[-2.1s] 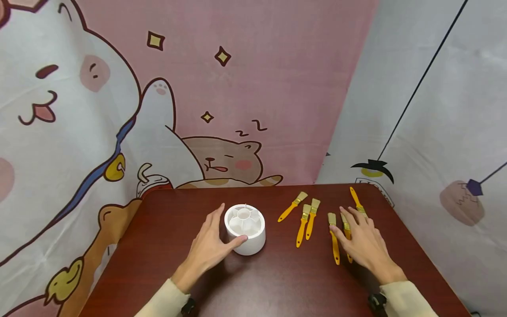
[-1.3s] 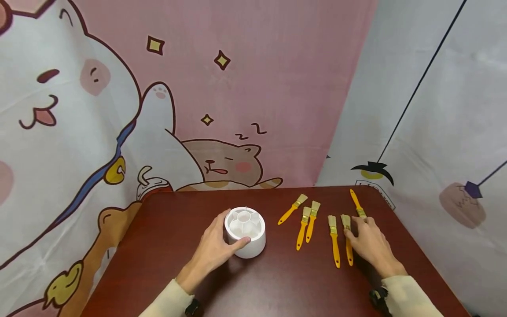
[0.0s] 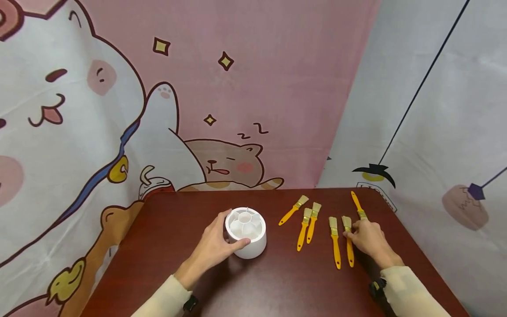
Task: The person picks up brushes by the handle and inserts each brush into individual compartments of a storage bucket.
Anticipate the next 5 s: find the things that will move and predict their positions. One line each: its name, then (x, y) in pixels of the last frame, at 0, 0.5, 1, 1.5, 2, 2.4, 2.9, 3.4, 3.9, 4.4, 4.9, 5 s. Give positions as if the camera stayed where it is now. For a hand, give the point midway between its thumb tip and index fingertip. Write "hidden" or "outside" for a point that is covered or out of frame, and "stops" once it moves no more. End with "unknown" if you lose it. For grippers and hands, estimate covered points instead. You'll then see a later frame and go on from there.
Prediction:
yellow-handled paintbrush: (349, 240) (349, 240) (350, 240) (351, 238) (351, 236) (349, 230) (343, 228) (335, 226) (324, 219) (311, 218) (294, 215) (292, 214)
right hand: (354, 235) (353, 234) (354, 232) (355, 230) (353, 227) (351, 222) (344, 219) (338, 218) (329, 214) (317, 211) (301, 212) (298, 212)

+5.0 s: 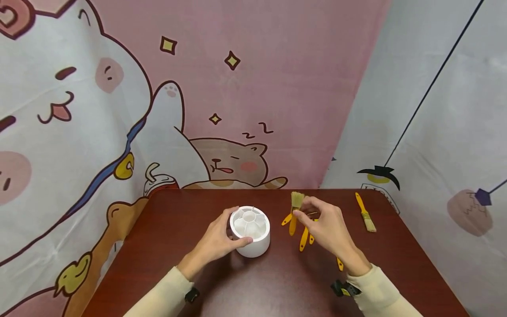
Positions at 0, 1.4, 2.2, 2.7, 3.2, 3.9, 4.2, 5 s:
yellow-handled paintbrush: (295, 215) (252, 227) (252, 237) (252, 238) (251, 236) (239, 230) stops
right hand: (301, 213) (257, 224) (257, 235) (257, 238) (260, 236) (280, 231) (287, 228) (317, 221)

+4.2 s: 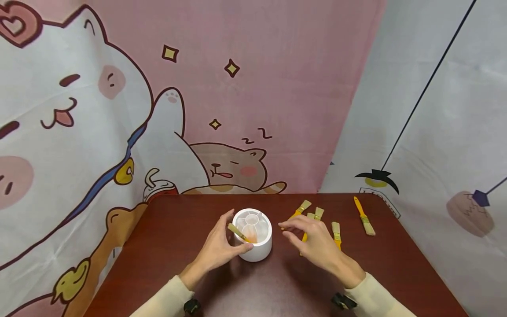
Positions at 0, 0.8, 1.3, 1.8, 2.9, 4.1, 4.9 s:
right hand: (287, 231) (316, 223) (330, 221) (337, 222) (345, 231) (343, 238) (343, 232)

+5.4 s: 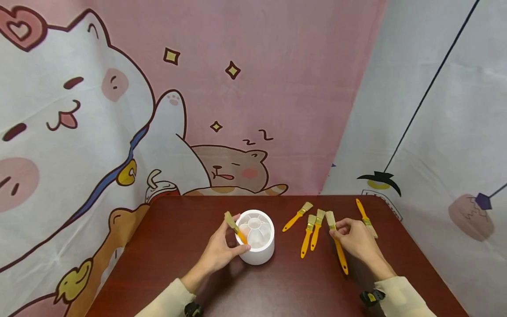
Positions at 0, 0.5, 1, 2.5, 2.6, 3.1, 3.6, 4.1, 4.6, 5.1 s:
yellow-handled paintbrush: (337, 241) (334, 237) (328, 236) (311, 233) (309, 232) (298, 230) (286, 228) (274, 227) (262, 224) (254, 224)
right hand: (340, 231) (335, 228) (329, 228) (312, 226) (310, 226) (299, 224) (288, 224) (276, 224) (265, 222) (258, 223)

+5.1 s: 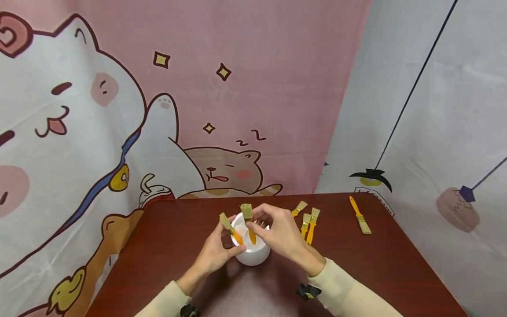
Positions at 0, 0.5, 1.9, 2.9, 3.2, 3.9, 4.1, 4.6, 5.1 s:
yellow-handled paintbrush: (250, 225) (248, 233) (245, 240) (233, 234) stops
yellow-handled paintbrush: (296, 211) (296, 211) (296, 211) (296, 211) (296, 211) (286, 216) (286, 216) (287, 216) (293, 221)
right hand: (253, 223) (252, 232) (253, 244) (289, 222) (300, 215) (301, 212) (300, 211) (296, 215) (296, 217)

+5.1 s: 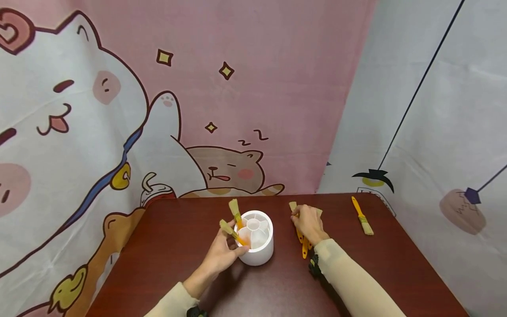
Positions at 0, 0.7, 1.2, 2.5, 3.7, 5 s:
yellow-handled paintbrush: (297, 222) (296, 221) (297, 220) (296, 219) (289, 219) (278, 221)
right hand: (298, 217) (299, 215) (299, 213) (300, 213) (293, 214) (282, 218)

